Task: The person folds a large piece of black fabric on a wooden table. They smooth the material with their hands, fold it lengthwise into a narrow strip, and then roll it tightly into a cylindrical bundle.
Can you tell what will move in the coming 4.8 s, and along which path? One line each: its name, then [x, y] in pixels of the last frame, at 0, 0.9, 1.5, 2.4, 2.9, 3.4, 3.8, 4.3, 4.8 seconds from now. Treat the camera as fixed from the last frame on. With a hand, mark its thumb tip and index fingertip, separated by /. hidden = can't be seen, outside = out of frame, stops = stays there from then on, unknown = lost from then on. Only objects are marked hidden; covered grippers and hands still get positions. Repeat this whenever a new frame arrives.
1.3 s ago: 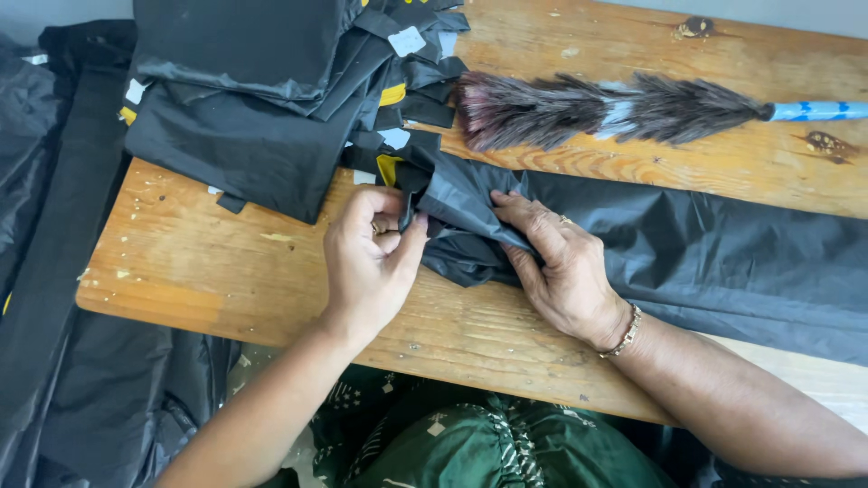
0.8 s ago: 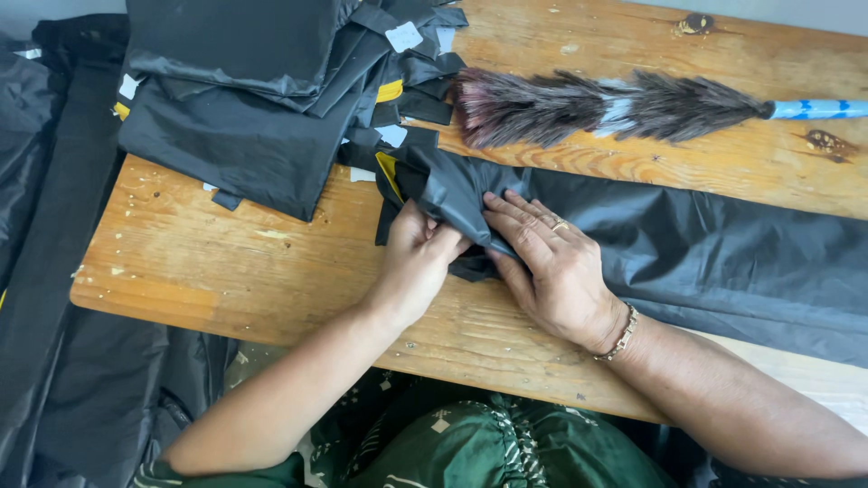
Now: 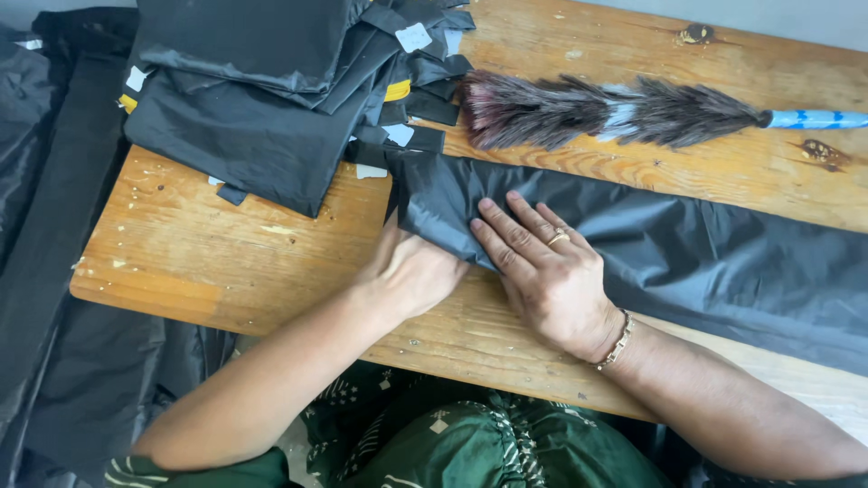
long black fabric strip: [712, 271] [707, 265] [704, 268] [661, 278] [660, 278] [657, 276] [649, 272] [661, 275] [648, 273]
left hand: [482, 236]/[473, 227] [397, 213]/[396, 199] [438, 197]/[394, 141] [458, 209]/[442, 177] [424, 202]/[433, 177] [435, 228]/[444, 188] [437, 238]/[436, 192] [497, 260]/[487, 191] [490, 270]/[470, 200]
right hand: [495, 254]/[471, 223] [484, 264]/[472, 221] [468, 276]/[451, 241] [474, 317]/[478, 227] [403, 300]/[426, 234] [440, 273]/[433, 253] [502, 292]/[464, 252] [539, 301]/[511, 252] [642, 303]/[626, 254]

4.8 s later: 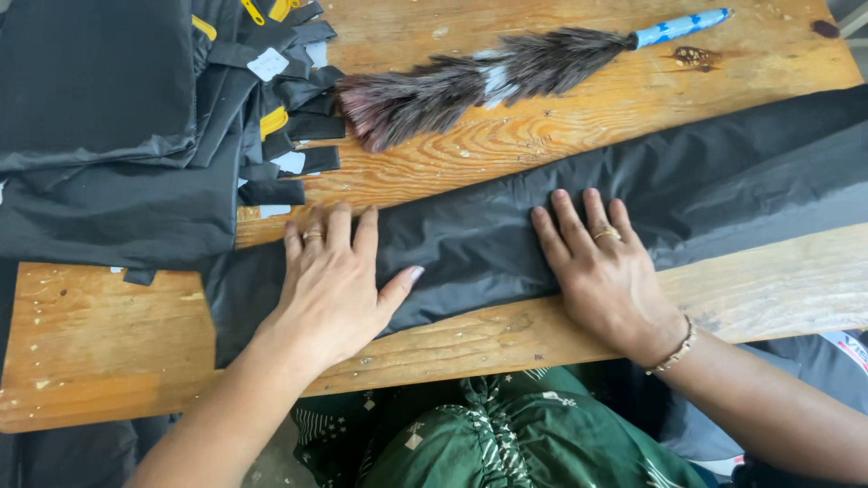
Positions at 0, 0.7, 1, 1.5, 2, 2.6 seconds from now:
long black fabric strip: [563, 225] [537, 240] [533, 233] stops
left hand: [416, 269]/[378, 206] [499, 284]/[486, 194] [485, 249]/[492, 189] [497, 297]/[514, 228] [490, 307]/[515, 237] [492, 309]/[496, 214]
right hand: [568, 254]/[540, 212] [551, 278]/[521, 236] [558, 336]/[569, 312] [546, 302]/[558, 296] [628, 294]/[649, 281] [576, 222]/[612, 146]

